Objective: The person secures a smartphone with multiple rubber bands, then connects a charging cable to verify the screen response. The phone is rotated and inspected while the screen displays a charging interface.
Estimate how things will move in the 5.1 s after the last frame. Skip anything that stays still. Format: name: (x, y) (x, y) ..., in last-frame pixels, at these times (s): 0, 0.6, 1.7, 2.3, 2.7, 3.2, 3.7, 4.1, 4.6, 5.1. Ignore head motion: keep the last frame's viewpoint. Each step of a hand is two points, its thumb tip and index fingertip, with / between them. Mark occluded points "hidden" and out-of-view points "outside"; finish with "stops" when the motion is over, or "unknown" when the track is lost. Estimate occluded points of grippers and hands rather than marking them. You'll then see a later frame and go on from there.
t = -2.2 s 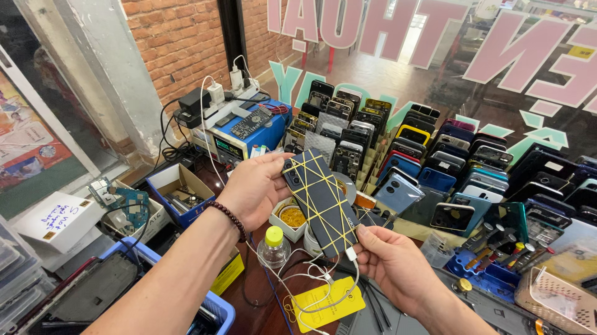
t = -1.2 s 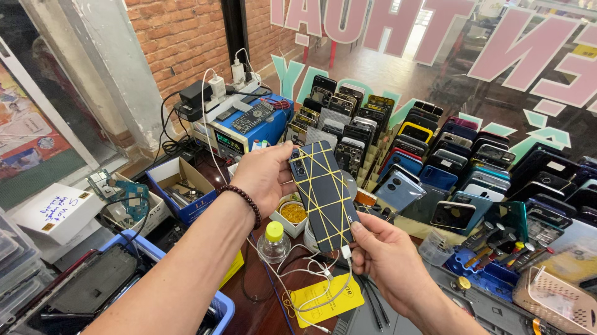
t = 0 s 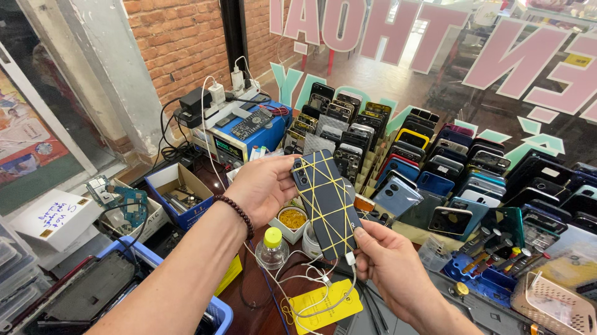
dark smartphone wrapped in yellow rubber bands: (327, 204) (327, 205) (328, 200) (321, 201) (312, 205) (314, 207) (316, 202) (320, 203) (319, 205) (323, 198)
white charging cable: (340, 301) (343, 300) (337, 298) (334, 300) (328, 303) (335, 301) (334, 298) (337, 298) (340, 299) (340, 294)
left hand: (294, 158)/(305, 158) (293, 161)/(308, 156) (294, 159)/(311, 152) (287, 155)/(299, 153) (278, 157)/(287, 160) (278, 164)/(285, 164) (281, 158)/(291, 158) (283, 166)/(295, 158) (281, 165)/(292, 160) (282, 159)/(294, 150)
right hand: (358, 232)/(343, 226) (360, 230)/(345, 227) (361, 228)/(347, 224) (357, 229)/(339, 232) (349, 237)/(331, 233) (354, 234)/(337, 231) (355, 233)/(339, 226) (358, 232)/(341, 227) (360, 230)/(343, 228) (364, 223)/(346, 225)

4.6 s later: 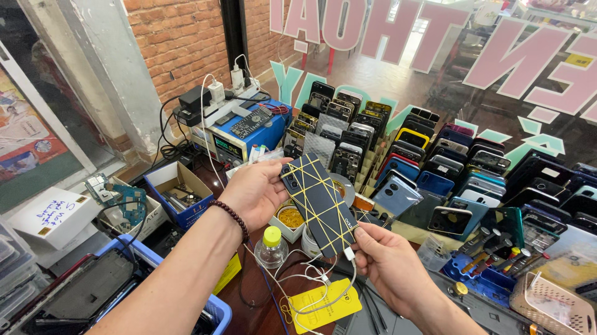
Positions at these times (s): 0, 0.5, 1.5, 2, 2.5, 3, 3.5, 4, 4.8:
dark smartphone wrapped in yellow rubber bands: (319, 204) (322, 197) (315, 201) (312, 202) (311, 206) (319, 204) (319, 215) (308, 194) (200, 235)
white charging cable: (339, 298) (339, 293) (335, 295) (336, 294) (339, 295) (345, 290) (336, 306) (325, 299) outside
left hand: (281, 164)/(292, 158) (282, 158)/(294, 148) (276, 160)/(284, 160) (272, 167)/(281, 162) (270, 170)/(280, 169) (273, 169)/(283, 165) (277, 175)/(287, 171) (276, 162)/(315, 174) (218, 243)/(187, 248)
right hand: (360, 229)/(342, 227) (363, 222)/(346, 224) (357, 227)/(340, 227) (356, 223)/(340, 226) (356, 223)/(341, 230) (365, 219)/(352, 231) (357, 218)/(348, 238) (338, 209)/(322, 220) (283, 246)/(277, 251)

